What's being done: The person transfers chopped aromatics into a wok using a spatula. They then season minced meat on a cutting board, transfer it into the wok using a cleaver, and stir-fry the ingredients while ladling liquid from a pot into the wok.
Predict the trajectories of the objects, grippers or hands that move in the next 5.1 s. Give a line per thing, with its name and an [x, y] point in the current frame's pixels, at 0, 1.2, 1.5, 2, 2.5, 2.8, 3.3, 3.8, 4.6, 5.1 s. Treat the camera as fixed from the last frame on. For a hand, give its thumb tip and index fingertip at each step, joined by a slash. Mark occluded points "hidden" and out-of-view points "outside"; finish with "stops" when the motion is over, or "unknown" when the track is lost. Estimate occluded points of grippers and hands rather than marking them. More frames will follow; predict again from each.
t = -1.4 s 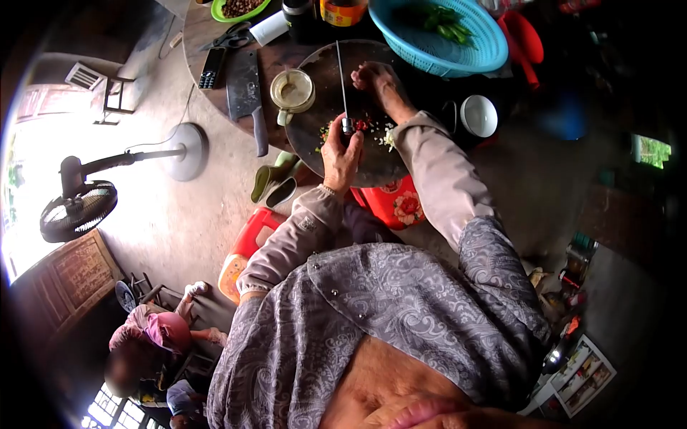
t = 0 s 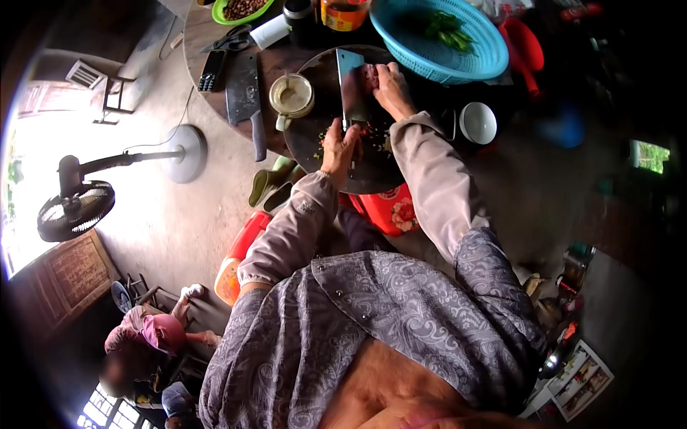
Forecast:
steel cleaver with dark handle: [350, 97] [280, 167] [241, 227] [237, 319] [268, 382] [295, 397] outside outside outside outside
pile of sliced meat: [367, 77] [293, 101] [263, 123] [213, 209] [216, 315] [239, 365] [270, 398] [284, 426] outside outside
left hand: [358, 125]/[355, 131] [287, 198]/[294, 190] [263, 246]/[267, 232] [272, 309]/[270, 301] [286, 360]/[276, 350] [311, 374]/[296, 366] [332, 414]/[319, 412] outside outside outside
right hand: [378, 86]/[377, 71] [376, 96]/[377, 93] [289, 169]/[280, 159] [227, 252]/[216, 254] [222, 351]/[214, 359] [251, 390]/[252, 397] outside outside outside outside

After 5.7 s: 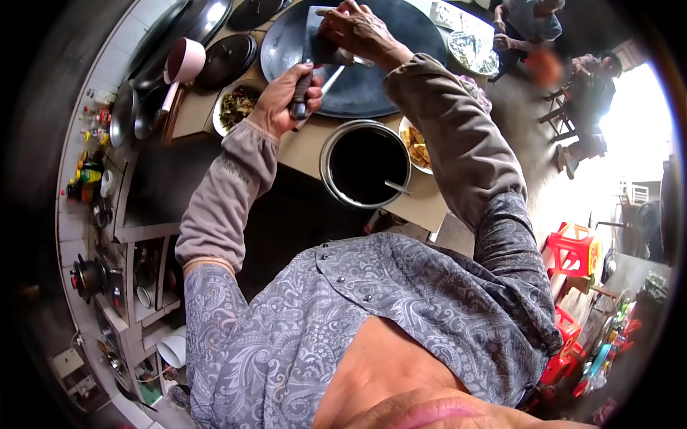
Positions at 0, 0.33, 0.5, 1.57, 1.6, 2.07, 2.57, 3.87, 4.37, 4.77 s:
steel cleaver with dark handle: [316, 51] [324, 30] [316, 27] [215, 41] [211, 43] [189, 115] [208, 131] stops
pile of sliced meat: [335, 34] [372, 45] [373, 47] [359, 66] stops
metal spatula with wooden handle: [327, 86] [327, 86] [327, 86] [327, 86] [327, 86] [327, 86] [327, 86] [299, 38] [339, 27] [304, 43]
left hand: [309, 64]/[314, 71] [327, 42]/[326, 46] [320, 37]/[319, 41] [224, 53]/[226, 51] [217, 61]/[218, 56] [199, 148]/[191, 138] [223, 115]/[226, 103] [307, 4]/[302, 15] [340, 18]/[342, 20] [312, 8]/[310, 17]
right hand: [335, 42]/[325, 27] [353, 30]/[357, 23] [352, 28]/[355, 25] [331, 34]/[332, 24] [339, 35]/[339, 26] [350, 43]/[351, 32] [369, 40]/[367, 35] [431, 287]/[434, 284] [424, 318]/[427, 316] [430, 327]/[432, 326]

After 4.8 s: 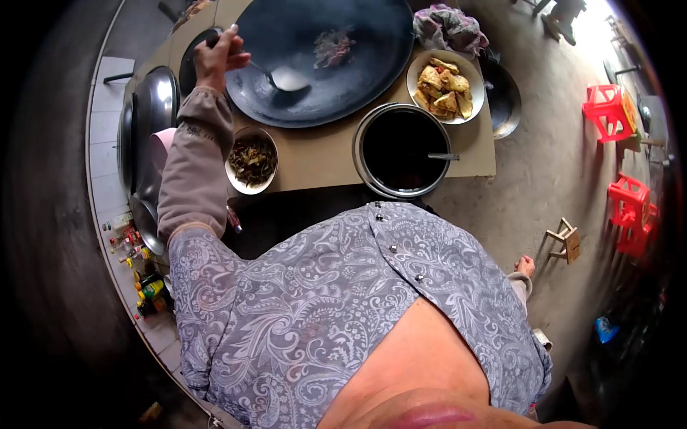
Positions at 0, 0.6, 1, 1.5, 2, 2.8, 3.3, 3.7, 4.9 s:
pile of sliced meat: [333, 47] [331, 36] [318, 30] [332, 32] [340, 59] stops
metal spatula with wooden handle: [255, 65] [313, 54] [268, 69] [297, 10] [268, 75] [268, 77] [304, 27] [263, 72] [299, 97]
left hand: [234, 30]/[241, 40] [268, 50]/[280, 54] [244, 53]/[248, 55] [293, 17]/[295, 15] [237, 35]/[247, 48] [237, 46]/[248, 51] [316, 42]/[320, 35] [271, 46]/[271, 54] [297, 151]/[306, 148]
right hand: [522, 256]/[523, 253] [520, 218]/[520, 218] [521, 222]/[524, 227] [529, 206]/[531, 202] [502, 36]/[490, 26] [487, 114]/[479, 107] [456, 173]/[452, 147] [453, 158]/[450, 142] [426, 152]/[426, 148]

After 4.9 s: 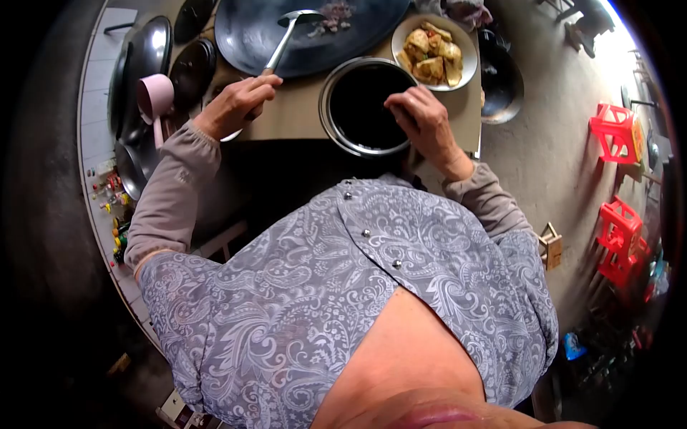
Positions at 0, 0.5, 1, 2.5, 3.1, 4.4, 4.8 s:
round metal oil pot: [369, 106] [369, 106] [371, 108] [201, 122] [217, 114] [314, 60] [316, 61]
small metal ladle: [399, 109] [374, 111] [379, 115] [267, 5] outside [335, 59] [359, 30]
left hand: [259, 96]/[268, 92] [279, 140]/[284, 121] [336, 116]/[336, 112] [181, 157]/[182, 154] [192, 147]/[192, 143] [275, 71]/[275, 71] [279, 73]/[277, 76]
right hand: [395, 108]/[395, 104] [392, 144]/[384, 138] [391, 154]/[383, 146] outside outside [346, 49]/[338, 46] [376, 6]/[372, 4]

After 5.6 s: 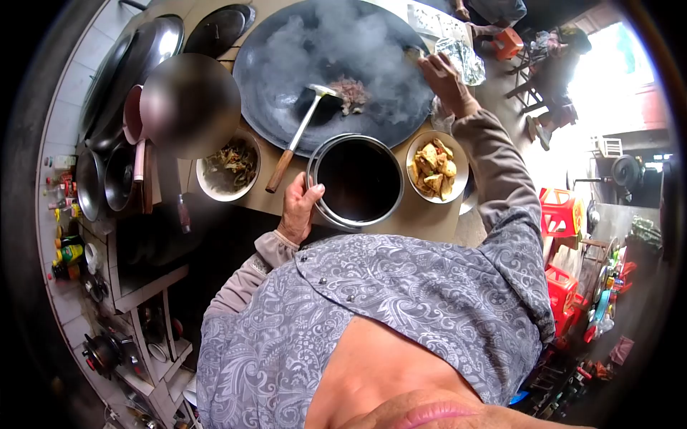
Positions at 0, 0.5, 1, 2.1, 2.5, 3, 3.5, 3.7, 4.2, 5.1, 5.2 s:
pile of sliced meat: [349, 93] [349, 93] [349, 93] [362, 106] [348, 81] [348, 81] [357, 65] [366, 64] [362, 104] [379, 102] [376, 101]
metal spatula with wooden handle: [299, 132] [299, 132] [299, 132] [317, 96] [331, 102] [300, 89] [287, 68] [331, 43] [301, 70] [338, 73] [330, 70]
round metal oil pot: [355, 181] [362, 189] [370, 195] stops
small metal ladle: [421, 58] [438, 72] [401, 201] [407, 198] stops
left hand: [322, 186]/[314, 189] [331, 193]/[327, 193] [314, 208]/[316, 206] [299, 46]/[302, 65] [299, 65]/[309, 78] [305, 45]/[302, 59] [278, 47]/[282, 48] [328, 39]/[333, 39] [311, 42]/[309, 49] [328, 60]/[333, 61] [329, 57]/[332, 59]
right hand: [428, 68]/[422, 59] [477, 80]/[472, 76] [435, 217]/[433, 212] [437, 312]/[437, 312] [427, 317]/[428, 318] [426, 308]/[427, 309] [423, 308]/[424, 308] [424, 310]/[424, 310] [422, 303]/[423, 303] [424, 308]/[425, 309] [426, 307]/[427, 308]

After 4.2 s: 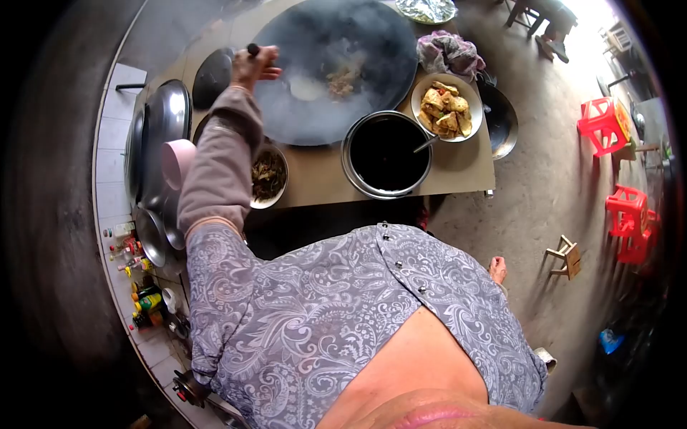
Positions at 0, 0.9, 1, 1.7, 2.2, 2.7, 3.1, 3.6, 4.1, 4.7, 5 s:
pile of sliced meat: [342, 78] [360, 70] [356, 71] [353, 72] [343, 72] [333, 73] [325, 74] [320, 71] hidden hidden hidden
metal spatula with wooden handle: [282, 75] [316, 64] [308, 65] [289, 69] [303, 49] [305, 69] [286, 83] [268, 78] [317, 70] [292, 73] [319, 79]
left hand: [273, 50]/[277, 56] [297, 57]/[303, 56] [297, 54]/[301, 55] [277, 49]/[281, 53] [278, 34]/[283, 39] [290, 49]/[294, 51] [270, 44]/[275, 53] [250, 63]/[253, 64] [315, 70]/[318, 71] [255, 53]/[265, 61] [279, 54]/[291, 64]

